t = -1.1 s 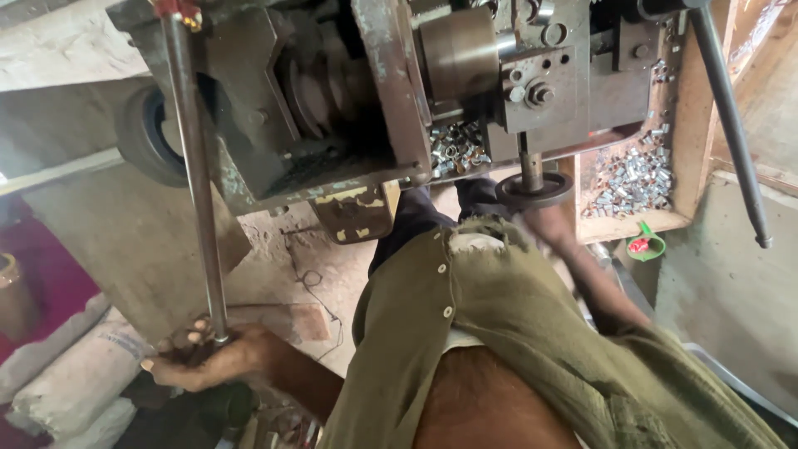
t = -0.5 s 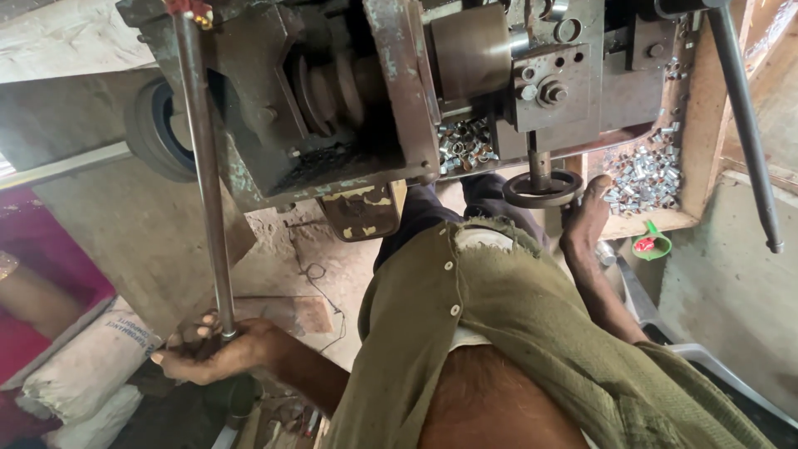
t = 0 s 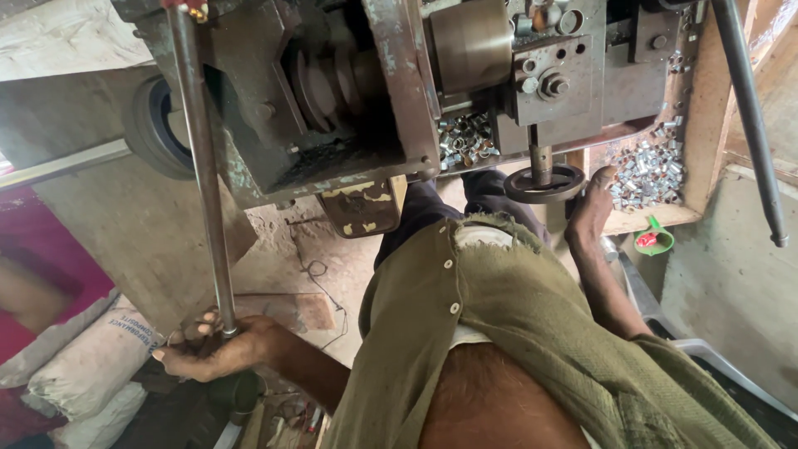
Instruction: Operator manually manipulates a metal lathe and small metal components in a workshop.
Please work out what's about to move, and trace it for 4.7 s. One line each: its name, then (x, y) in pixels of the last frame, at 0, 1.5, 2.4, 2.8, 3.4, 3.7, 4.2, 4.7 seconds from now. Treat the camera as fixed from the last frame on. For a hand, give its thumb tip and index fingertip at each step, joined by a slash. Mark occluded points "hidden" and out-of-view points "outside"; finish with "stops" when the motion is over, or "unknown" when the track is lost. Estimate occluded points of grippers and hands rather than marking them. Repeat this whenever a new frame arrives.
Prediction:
left hand: (172, 351)/(173, 337) (189, 340)/(155, 351) (157, 361)/(171, 335) (178, 359)/(173, 340) (215, 317)/(173, 360) (187, 334)/(150, 355) (163, 366)/(163, 341) (162, 361)/(177, 336)
right hand: (608, 174)/(576, 202) (512, 202)/(514, 195) (611, 166)/(579, 196) (516, 192)/(515, 195) (523, 190)/(522, 193) (520, 206)/(515, 194) (527, 213)/(519, 206) (612, 176)/(582, 207)

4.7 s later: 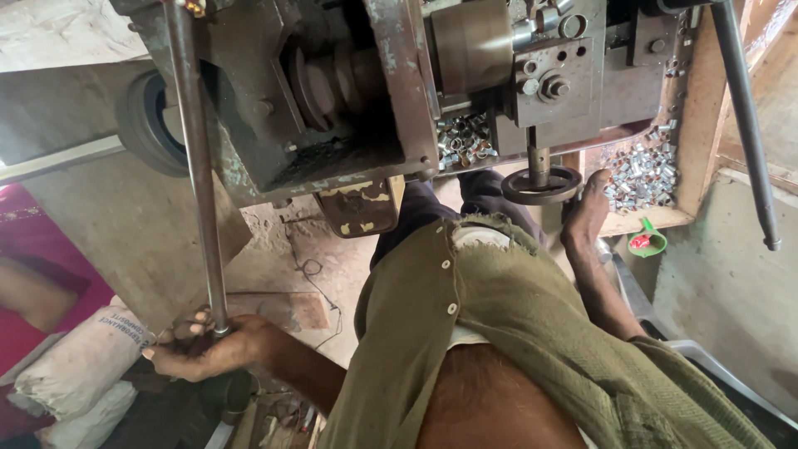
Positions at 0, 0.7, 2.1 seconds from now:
left hand: (153, 358)/(169, 333) (168, 356)/(154, 335) (188, 324)/(151, 346)
right hand: (609, 174)/(580, 204) (530, 187)/(529, 183) (600, 173)/(563, 172)

